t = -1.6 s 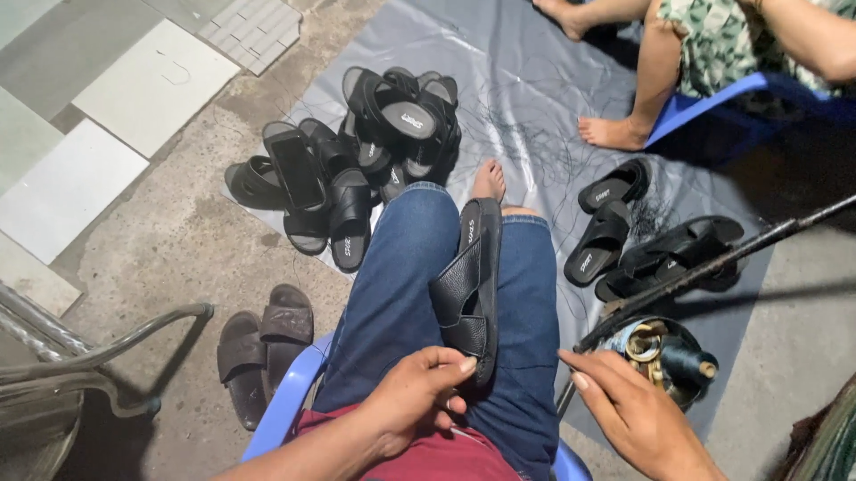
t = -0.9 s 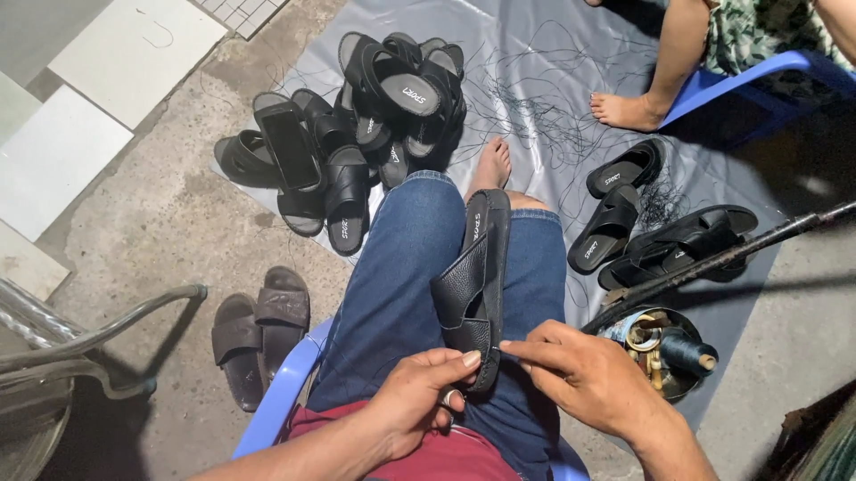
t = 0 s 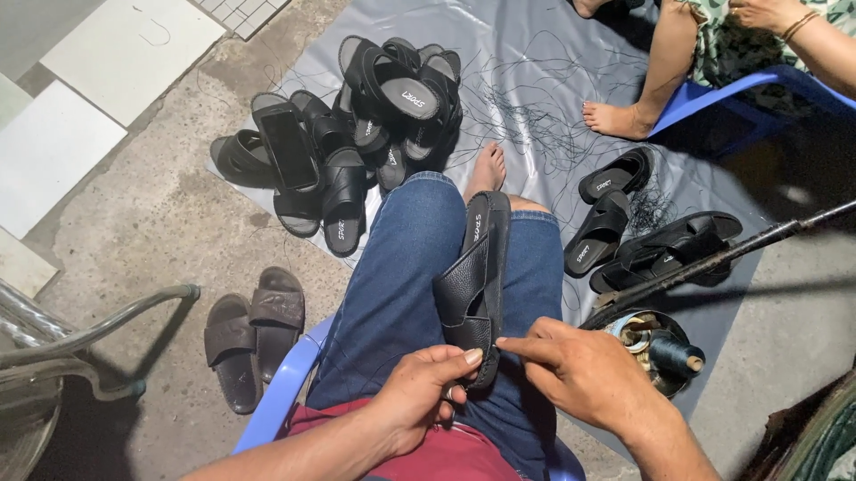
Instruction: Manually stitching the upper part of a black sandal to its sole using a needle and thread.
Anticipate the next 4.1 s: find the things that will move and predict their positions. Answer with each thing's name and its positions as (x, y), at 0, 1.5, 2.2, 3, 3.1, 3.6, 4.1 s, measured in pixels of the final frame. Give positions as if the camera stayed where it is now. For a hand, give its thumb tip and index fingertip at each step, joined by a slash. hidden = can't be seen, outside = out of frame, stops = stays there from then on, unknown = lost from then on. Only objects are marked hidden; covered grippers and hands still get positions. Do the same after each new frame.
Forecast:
black leather sandal: (475, 289) (473, 290) (503, 268) (314, 169) (360, 177) outside outside
left hand: (481, 354)/(468, 364) (479, 357)/(474, 365) (492, 365)/(534, 325) (321, 435)/(413, 430) (391, 468)/outside unknown
right hand: (532, 365)/(498, 343) (512, 358)/(492, 344) (569, 310)/(560, 296) (485, 249)/(474, 222) (525, 263)/(519, 232) outside (854, 456)/(853, 436)

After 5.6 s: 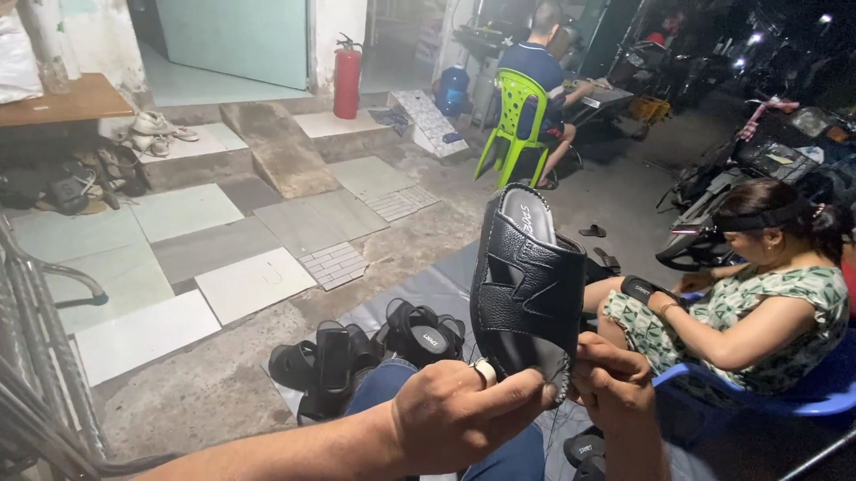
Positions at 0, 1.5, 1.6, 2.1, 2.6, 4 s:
black leather sandal: (527, 294) (448, 464) (449, 465) (450, 463) (449, 454) (450, 442)
left hand: (533, 397)/(540, 395) outside (273, 474)/(295, 469) outside outside outside/(472, 479)
right hand: (582, 370)/(576, 352) outside outside outside outside outside

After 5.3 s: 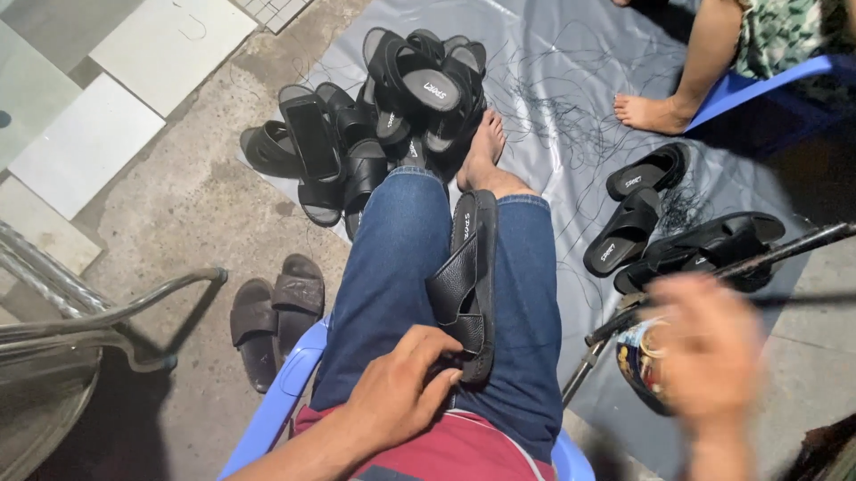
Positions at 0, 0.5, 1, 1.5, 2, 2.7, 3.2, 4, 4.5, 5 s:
stitching awl needle: hidden (527, 337) (527, 349) (509, 343) (489, 337) (483, 337) hidden hidden hidden hidden
left hand: (454, 374)/(458, 351) (424, 451)/(422, 475) (449, 363)/(449, 381) (339, 339)/(317, 350) (451, 348)/(452, 353) (464, 344)/(462, 352) (463, 349)/(466, 351) (451, 371)/(460, 369) (460, 363)/(441, 340) (449, 360)/(438, 346)
right hand: (678, 323)/(676, 293) (502, 337)/(500, 338) (494, 348)/(491, 344) (531, 376)/(515, 348) (518, 353)/(488, 340) (512, 354)/(484, 334) (483, 342)/(492, 339) (487, 343)/(491, 340) (490, 342)/(490, 341) (537, 342)/(496, 327)

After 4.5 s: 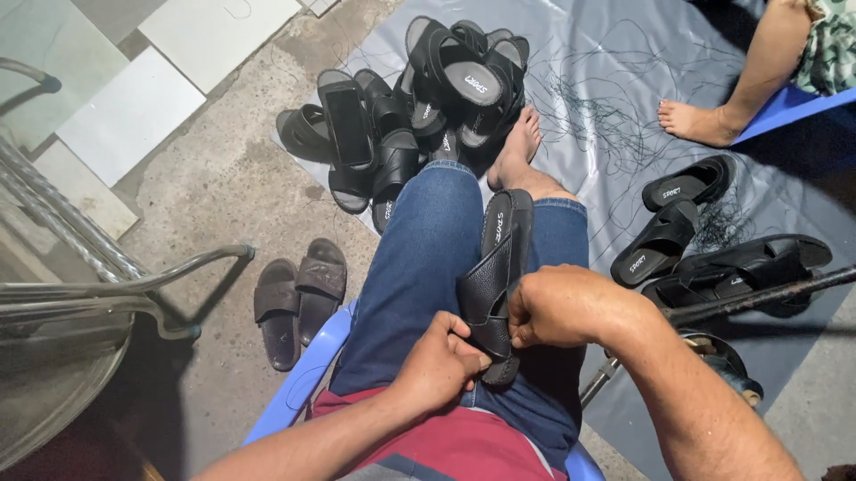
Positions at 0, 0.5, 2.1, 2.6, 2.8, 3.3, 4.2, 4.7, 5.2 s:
stitching awl needle: hidden hidden hidden (549, 337) (557, 346) (558, 356) (518, 333) (509, 334) (506, 332)
left hand: (486, 362)/(468, 337) (477, 359)/(467, 343) (476, 370)/(476, 349) (465, 400)/(469, 422) (480, 364)/(476, 354) (450, 361)/(463, 365) (507, 343)/(483, 357) (496, 341)/(480, 358) (492, 342)/(477, 357)
right hand: (521, 345)/(521, 344) (571, 350)/(528, 330) (618, 357)/(617, 313) (526, 337)/(520, 331) (527, 343)/(523, 340) (528, 355)/(522, 347) (555, 345)/(516, 332) (549, 345)/(510, 333) (527, 351)/(511, 337)

